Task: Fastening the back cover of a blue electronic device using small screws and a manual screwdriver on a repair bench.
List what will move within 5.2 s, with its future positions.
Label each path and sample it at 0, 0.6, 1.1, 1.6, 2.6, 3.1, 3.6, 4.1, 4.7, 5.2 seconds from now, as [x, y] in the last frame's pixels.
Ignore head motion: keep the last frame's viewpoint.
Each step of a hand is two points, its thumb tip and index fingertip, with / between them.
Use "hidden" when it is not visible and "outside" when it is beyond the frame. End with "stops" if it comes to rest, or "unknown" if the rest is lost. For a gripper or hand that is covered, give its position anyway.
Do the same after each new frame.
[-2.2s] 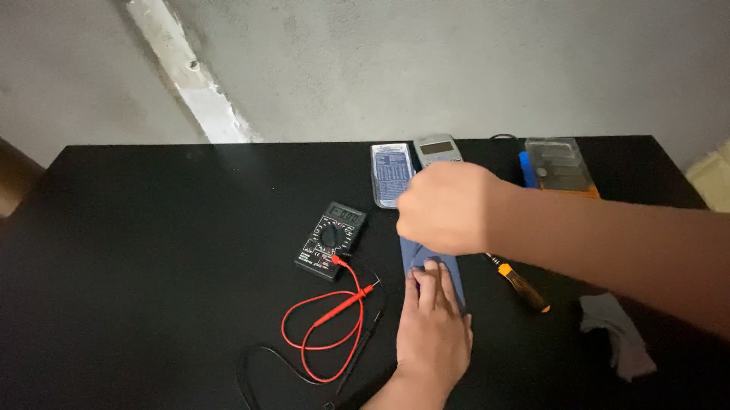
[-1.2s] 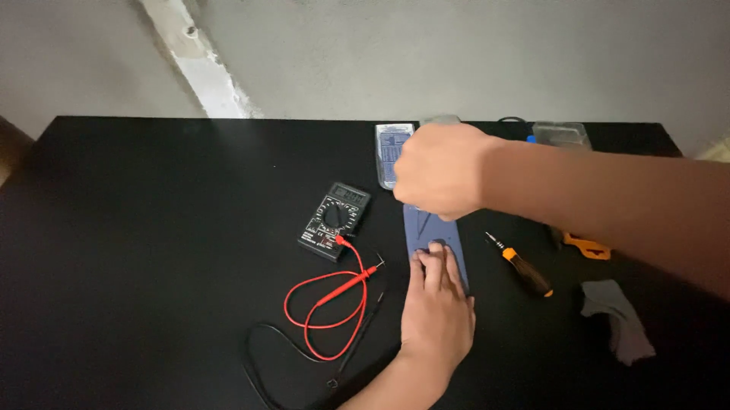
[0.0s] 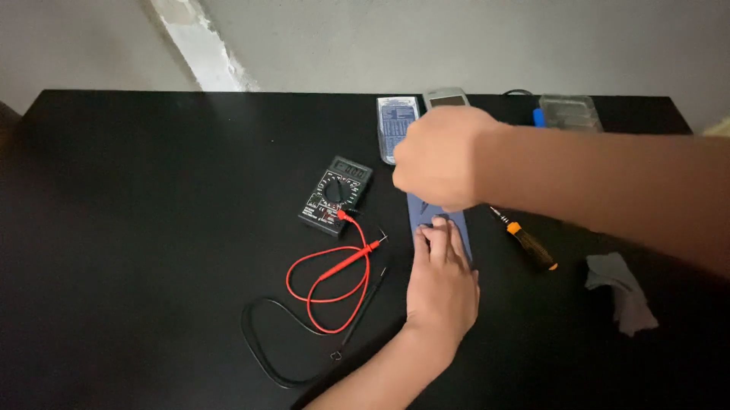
blue-handled screwdriver: [424, 205] [427, 183] [429, 194] [430, 191] [431, 195] [426, 198] [433, 174] [436, 175] [440, 175] [442, 170]
left hand: [476, 275]/[451, 224] [475, 275]/[452, 224] [474, 274]/[452, 222] [476, 274]/[452, 222] [457, 278]/[452, 230] [454, 272]/[452, 231] [455, 274]/[452, 232] [455, 273]/[454, 228] [458, 273]/[445, 242] [455, 272]/[450, 230]
right hand: [441, 174]/[451, 184] [429, 158]/[430, 161] [442, 157]/[459, 171] [430, 173]/[433, 172] [440, 172]/[439, 166] [412, 160]/[426, 175] [417, 158]/[439, 153] [437, 148]/[421, 115] [409, 158]/[397, 138] [445, 146]/[423, 113]

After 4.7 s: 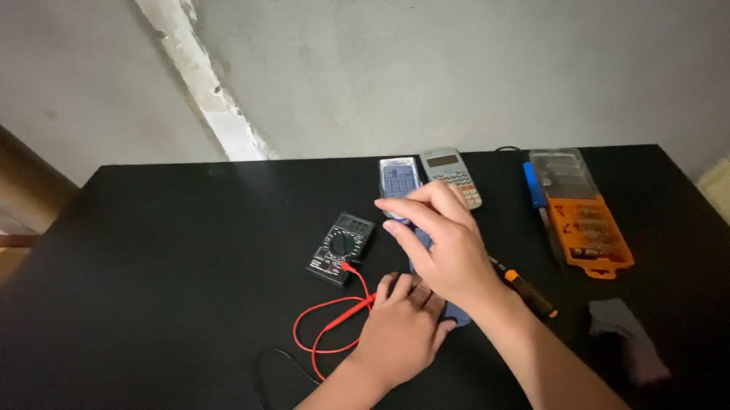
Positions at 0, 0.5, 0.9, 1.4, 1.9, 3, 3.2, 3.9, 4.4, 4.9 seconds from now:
left hand: [453, 324]/[440, 293] [451, 323]/[444, 281] stops
right hand: [391, 219]/[380, 203] [421, 208]/[401, 182] [419, 212]/[402, 187] [409, 218]/[398, 190] [423, 212]/[399, 190] [427, 209]/[401, 190] [416, 215]/[399, 193] [415, 217]/[393, 193] [412, 220]/[398, 194] [412, 219]/[404, 193]

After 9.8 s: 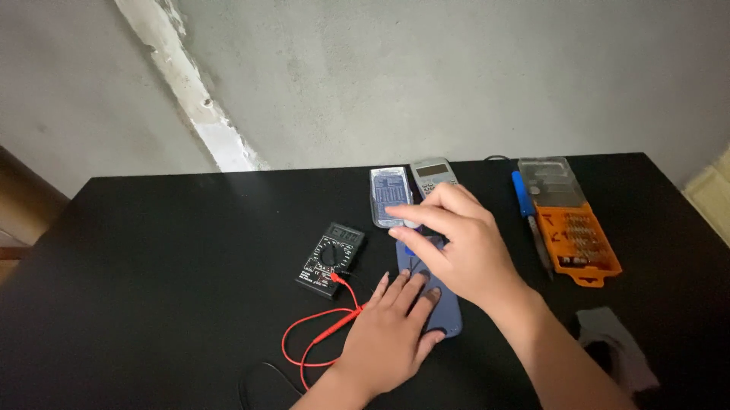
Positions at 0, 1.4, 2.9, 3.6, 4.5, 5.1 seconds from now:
right hand: [397, 231]/[389, 208] [398, 233]/[386, 213] [405, 225]/[393, 196] [413, 218]/[392, 196] [403, 227]/[389, 202] [412, 226]/[385, 204]

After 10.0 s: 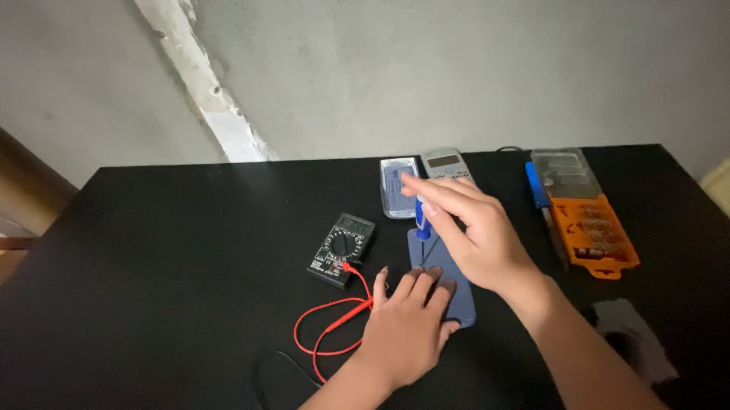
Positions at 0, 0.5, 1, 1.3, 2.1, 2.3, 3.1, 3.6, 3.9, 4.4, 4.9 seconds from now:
blue-handled screwdriver: [423, 225] [422, 229] [425, 233] [425, 230] [424, 225] [425, 228] [406, 228] [402, 223] [419, 208] [432, 222] [431, 237]
right hand: [426, 205]/[404, 175] [414, 211]/[401, 185] [411, 215]/[404, 189] [415, 210]/[405, 186] [430, 208]/[408, 192] [423, 214]/[409, 199] [401, 228]/[386, 204] [390, 234]/[386, 201] [399, 213]/[420, 187] [440, 231]/[435, 211] [438, 220]/[451, 227]

